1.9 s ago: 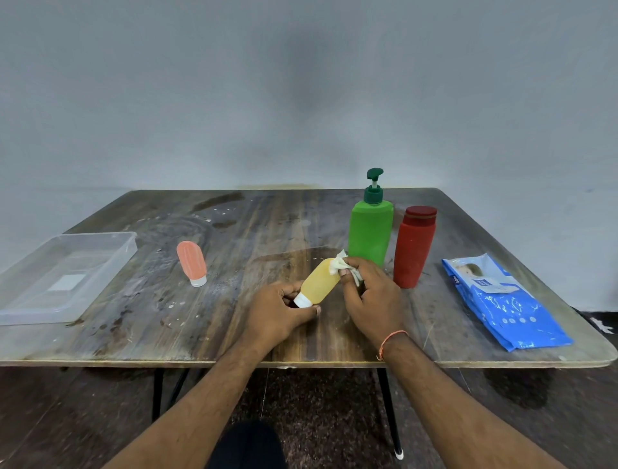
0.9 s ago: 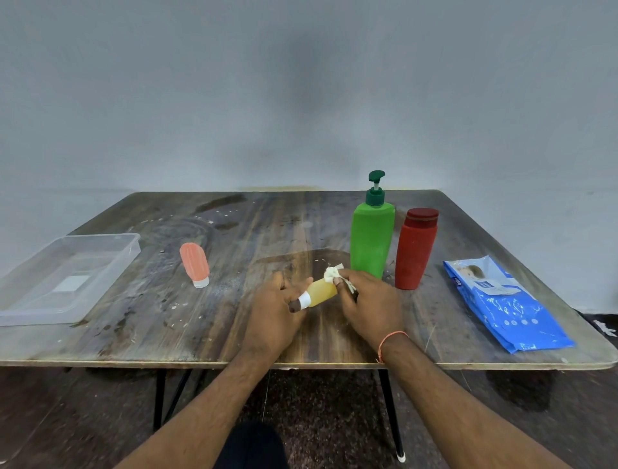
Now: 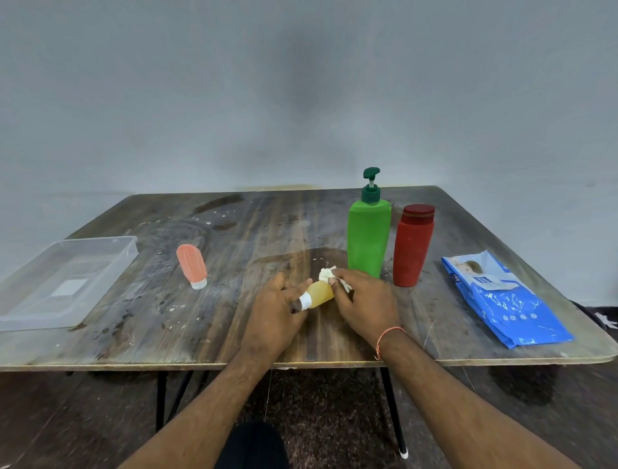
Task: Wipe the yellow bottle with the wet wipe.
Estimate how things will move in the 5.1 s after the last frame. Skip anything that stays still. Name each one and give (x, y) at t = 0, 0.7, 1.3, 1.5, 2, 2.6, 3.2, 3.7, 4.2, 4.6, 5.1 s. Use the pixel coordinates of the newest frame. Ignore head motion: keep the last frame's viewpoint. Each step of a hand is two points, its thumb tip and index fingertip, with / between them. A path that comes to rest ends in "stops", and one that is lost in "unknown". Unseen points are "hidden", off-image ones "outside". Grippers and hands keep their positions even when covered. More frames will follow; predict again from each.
small yellow bottle with white cap: (319, 293) (315, 289) (315, 290) (315, 289) (317, 276) (310, 275) (314, 276) (313, 273) (296, 273) (280, 273) (301, 297)
crumpled white wet wipe: (330, 276) (332, 281) (330, 282) (326, 281) (306, 287) (328, 264) (342, 256) (342, 262) (325, 282) (318, 276) (311, 278)
left hand: (309, 306)/(311, 275) (308, 305)/(301, 275) (314, 305)/(302, 279) (314, 306)/(304, 281) (312, 301)/(307, 284) (310, 292)/(307, 289) (306, 294)/(308, 295) (289, 275)/(309, 298) (284, 271)/(286, 269) (289, 272)/(284, 259) (318, 294)/(314, 292)
right hand: (333, 279)/(331, 270) (333, 283)/(337, 278) (331, 283)/(331, 277) (330, 283)/(327, 275) (316, 298)/(307, 284) (336, 275)/(334, 257) (347, 264)/(344, 249) (342, 268)/(336, 257) (324, 285)/(333, 290) (325, 287)/(317, 270) (324, 290)/(318, 277)

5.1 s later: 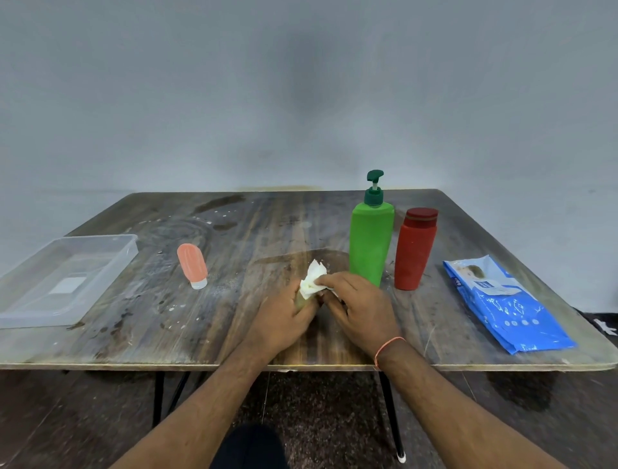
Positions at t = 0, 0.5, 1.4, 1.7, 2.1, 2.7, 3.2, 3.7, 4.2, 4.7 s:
small yellow bottle with white cap: (302, 299) (317, 306) (297, 294) (305, 302) (308, 302) (303, 292) (309, 303) (322, 316) (310, 298) (318, 304)
crumpled white wet wipe: (313, 279) (324, 287) (314, 282) (321, 281) (315, 274) (322, 274) (319, 282) (316, 297) (325, 287) (325, 275)
left hand: (319, 296)/(315, 294) (316, 312)/(314, 301) (317, 298)/(312, 306) (324, 306)/(313, 317) (327, 308)/(313, 320) (320, 295)/(312, 308) (322, 303)/(317, 312) (324, 320)/(323, 314) (326, 299)/(316, 308) (328, 308)/(315, 313)
right hand: (326, 292)/(320, 280) (329, 285)/(326, 283) (328, 290)/(325, 281) (334, 293)/(326, 280) (332, 292)/(323, 280) (330, 284)/(326, 278) (325, 286)/(321, 278) (327, 287)/(323, 295) (331, 281)/(327, 292) (335, 275)/(331, 279)

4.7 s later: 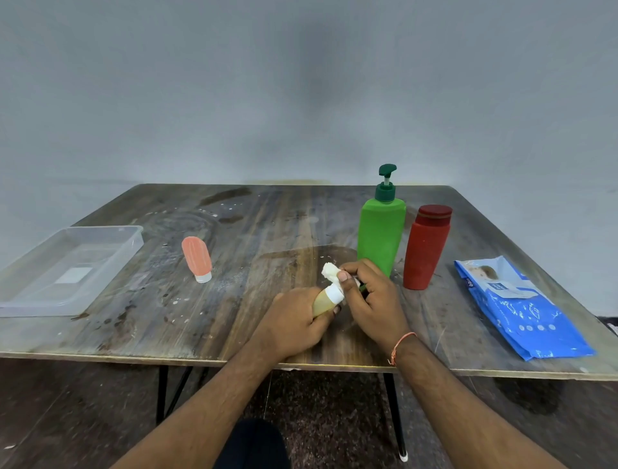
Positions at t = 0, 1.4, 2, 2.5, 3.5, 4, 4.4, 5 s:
small yellow bottle with white cap: (324, 302) (319, 294) (320, 296) (307, 291) (311, 283) (302, 286) (306, 280) (311, 259)
crumpled white wet wipe: (332, 273) (331, 275) (330, 275) (323, 277) (306, 308) (301, 319) (325, 279) (338, 275)
left hand: (334, 306)/(321, 311) (332, 299)/(321, 306) (333, 301)/(321, 307) (327, 290)/(323, 299) (301, 266)/(326, 294) (296, 264)/(321, 296) (315, 294)/(311, 269) (310, 272)/(306, 257)
right hand: (343, 273)/(338, 277) (341, 275)/(336, 274) (342, 275)/(336, 273) (333, 288)/(330, 276) (310, 311)/(306, 304) (307, 320)/(302, 313) (331, 283)/(330, 273) (340, 276)/(343, 272)

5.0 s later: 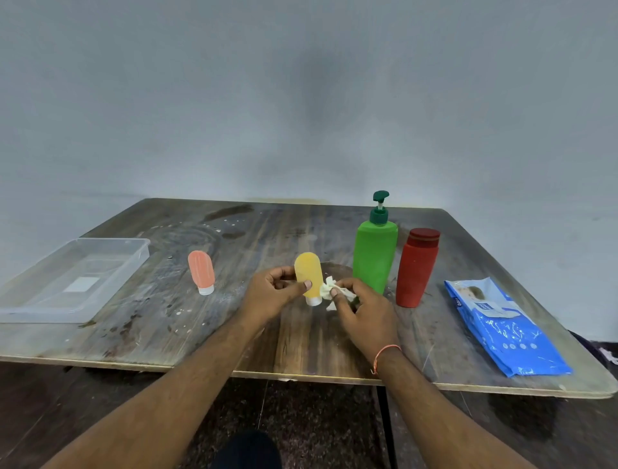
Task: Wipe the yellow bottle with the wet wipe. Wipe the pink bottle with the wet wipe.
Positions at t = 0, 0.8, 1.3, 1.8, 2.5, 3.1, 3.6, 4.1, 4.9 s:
small yellow bottle with white cap: (309, 276) (328, 278) stops
small pink bottle with white cap: (202, 272) (202, 272) (202, 272) (202, 271) (284, 289) (306, 308) (305, 307) (314, 304) (310, 297)
crumpled white wet wipe: (334, 291) (324, 315) (324, 317) (321, 315) (320, 304) (314, 292) (311, 298) (302, 312) (306, 304)
left hand: (308, 287)/(304, 274) (323, 289)/(320, 270) (265, 276)/(252, 242) (222, 294)/(187, 267) (290, 305)/(277, 298) (302, 320)/(296, 315) (301, 321)/(297, 312) (301, 324)/(299, 322) (302, 320)/(304, 305)
right hand: (336, 292)/(338, 288) (320, 316)/(330, 315) (320, 316)/(329, 315) (320, 316)/(326, 314) (325, 308)/(325, 301) (321, 301)/(322, 288) (320, 305)/(319, 293) (308, 322)/(303, 309) (316, 310)/(314, 298)

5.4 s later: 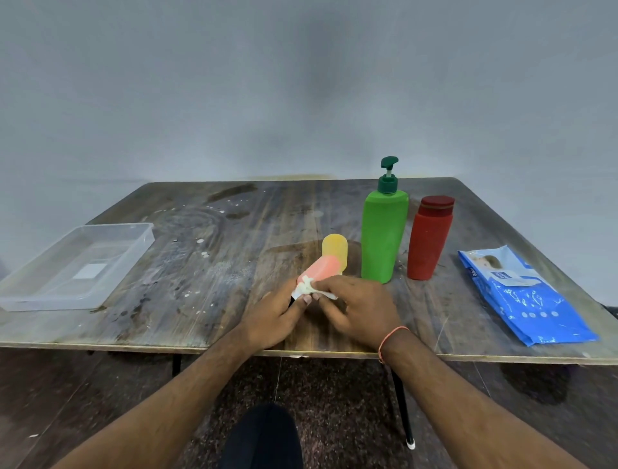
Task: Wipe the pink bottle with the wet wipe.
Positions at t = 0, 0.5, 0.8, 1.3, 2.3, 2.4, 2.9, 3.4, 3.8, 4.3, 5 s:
small pink bottle with white cap: (320, 273) (314, 278) (314, 269) (314, 271) (316, 280) (317, 281) (316, 279) (313, 274) (308, 268) (305, 269) (311, 275)
crumpled white wet wipe: (309, 287) (327, 266) (314, 285) (311, 286) (336, 267) (337, 266) (335, 264) (332, 262) (321, 272) (307, 289) (302, 295)
left hand: (311, 295)/(313, 279) (306, 291)/(312, 294) (302, 284)/(309, 296) (301, 284)/(310, 296) (305, 289)/(310, 303) (306, 291)/(311, 299) (307, 290)/(314, 280) (301, 281)/(311, 280) (302, 290)/(301, 269) (310, 299)/(305, 283) (305, 310)/(308, 283)
right hand: (319, 294)/(317, 284) (333, 277)/(335, 269) (321, 292)/(324, 284) (320, 295)/(321, 286) (342, 268)/(346, 265) (342, 268)/(345, 263) (339, 272)/(341, 266) (334, 271)/(338, 260) (325, 280)/(326, 265) (314, 296)/(310, 282) (313, 302)/(309, 290)

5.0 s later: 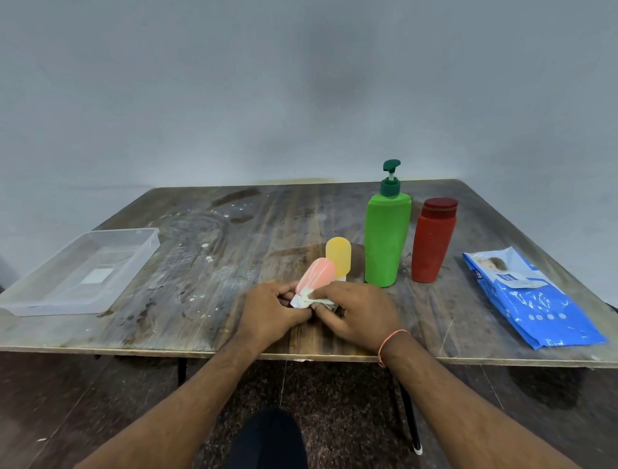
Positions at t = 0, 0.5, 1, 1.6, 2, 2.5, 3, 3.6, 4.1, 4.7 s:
small pink bottle with white cap: (315, 278) (315, 284) (316, 290) (319, 292) (325, 284) (320, 290) (323, 281) (317, 284) (311, 289) (314, 281)
crumpled white wet wipe: (306, 299) (316, 286) (332, 272) (333, 271) (309, 297) (339, 274) (309, 293) (339, 272) (321, 274) (294, 297)
left hand: (309, 314)/(311, 287) (313, 312)/(309, 287) (312, 313)/(309, 289) (319, 308)/(317, 278) (311, 308)/(311, 301) (318, 309)/(316, 275) (311, 306)/(311, 302) (317, 306)/(306, 276) stops
right hand: (317, 305)/(313, 294) (323, 294)/(318, 283) (337, 276)/(337, 265) (339, 274)/(339, 265) (316, 304)/(311, 291) (343, 271)/(345, 265) (314, 301)/(312, 289) (343, 271)/(345, 261) (330, 282)/(325, 266) (302, 307)/(293, 295)

